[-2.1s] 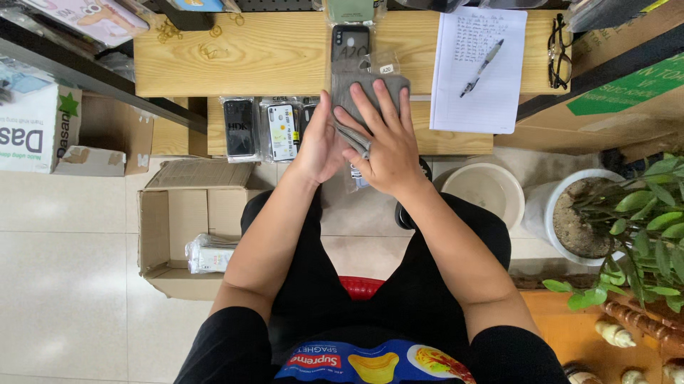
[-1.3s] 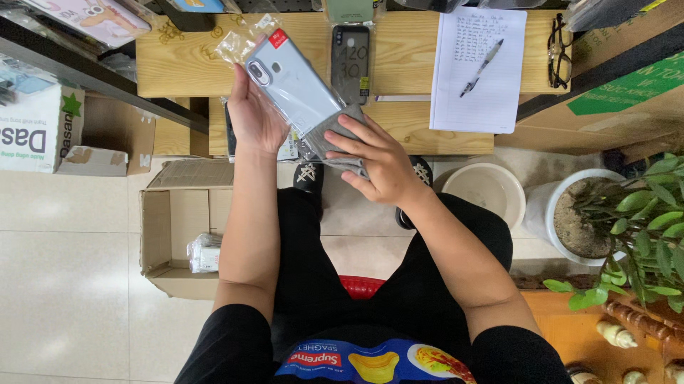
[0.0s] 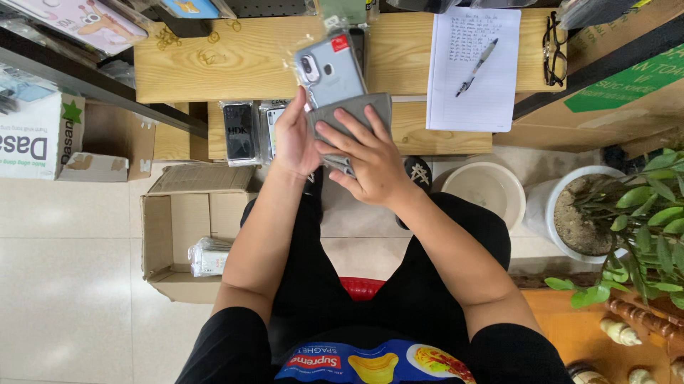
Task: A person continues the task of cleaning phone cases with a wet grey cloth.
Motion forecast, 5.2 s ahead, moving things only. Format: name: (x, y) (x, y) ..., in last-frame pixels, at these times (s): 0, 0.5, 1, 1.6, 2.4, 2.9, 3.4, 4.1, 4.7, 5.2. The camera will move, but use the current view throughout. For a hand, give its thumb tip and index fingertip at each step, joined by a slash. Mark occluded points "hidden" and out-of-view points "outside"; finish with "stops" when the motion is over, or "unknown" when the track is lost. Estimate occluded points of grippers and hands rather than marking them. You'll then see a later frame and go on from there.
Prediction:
light blue phone case in clear plastic wrap: (337, 93) (288, 72) (318, 70) (304, 74) (352, 91) (320, 100) (369, 137) (338, 105) (361, 133) (392, 156)
grey cloth: (351, 128) (361, 143) (362, 145) (360, 142) (413, 111) (339, 143) (383, 108) (382, 129) (369, 109) (423, 83)
left hand: (295, 89)/(339, 94) (260, 82)/(291, 56) (332, 95)/(325, 115) (324, 103)/(326, 119) (369, 113)/(373, 104) (291, 111)/(343, 90) (368, 124)/(403, 118) (321, 109)/(339, 93) (351, 128)/(373, 111) (396, 180)/(404, 121)
right hand: (328, 177)/(314, 147) (398, 119)/(377, 127) (382, 142)/(372, 138) (384, 126)/(358, 120) (402, 91)/(406, 93) (313, 191)/(304, 159) (358, 151)/(356, 102) (391, 167)/(368, 111) (359, 141)/(363, 95) (433, 92)/(421, 67)

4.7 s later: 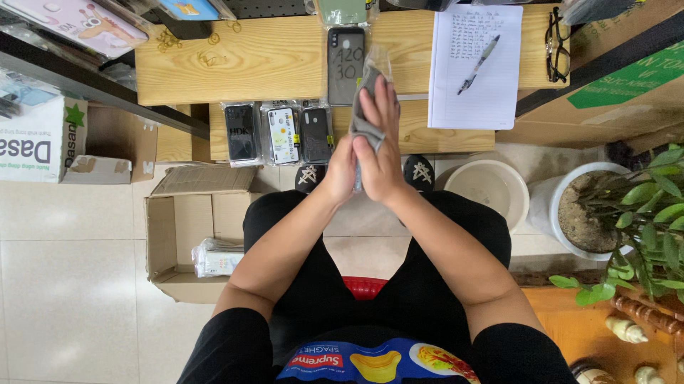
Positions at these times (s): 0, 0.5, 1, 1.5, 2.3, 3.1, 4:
light blue phone case in clear plastic wrap: (363, 132) (395, 155) (318, 97) (360, 125) (298, 92) (366, 130) (362, 118)
grey cloth: (371, 109) (425, 82) (356, 151) (374, 119) (353, 144) (408, 88) (362, 127)
left hand: (353, 127)/(374, 110) (399, 179)/(406, 120) (302, 108)/(315, 81) (342, 121)/(371, 98) (284, 95)/(309, 63) (353, 145)/(358, 96) (350, 134)/(356, 109)
right hand: (361, 141)/(365, 95) (435, 91)/(423, 66) (350, 184)/(340, 136) (356, 147)/(356, 102) (359, 173)/(348, 136) (407, 107)/(412, 70) (346, 156)/(344, 114)

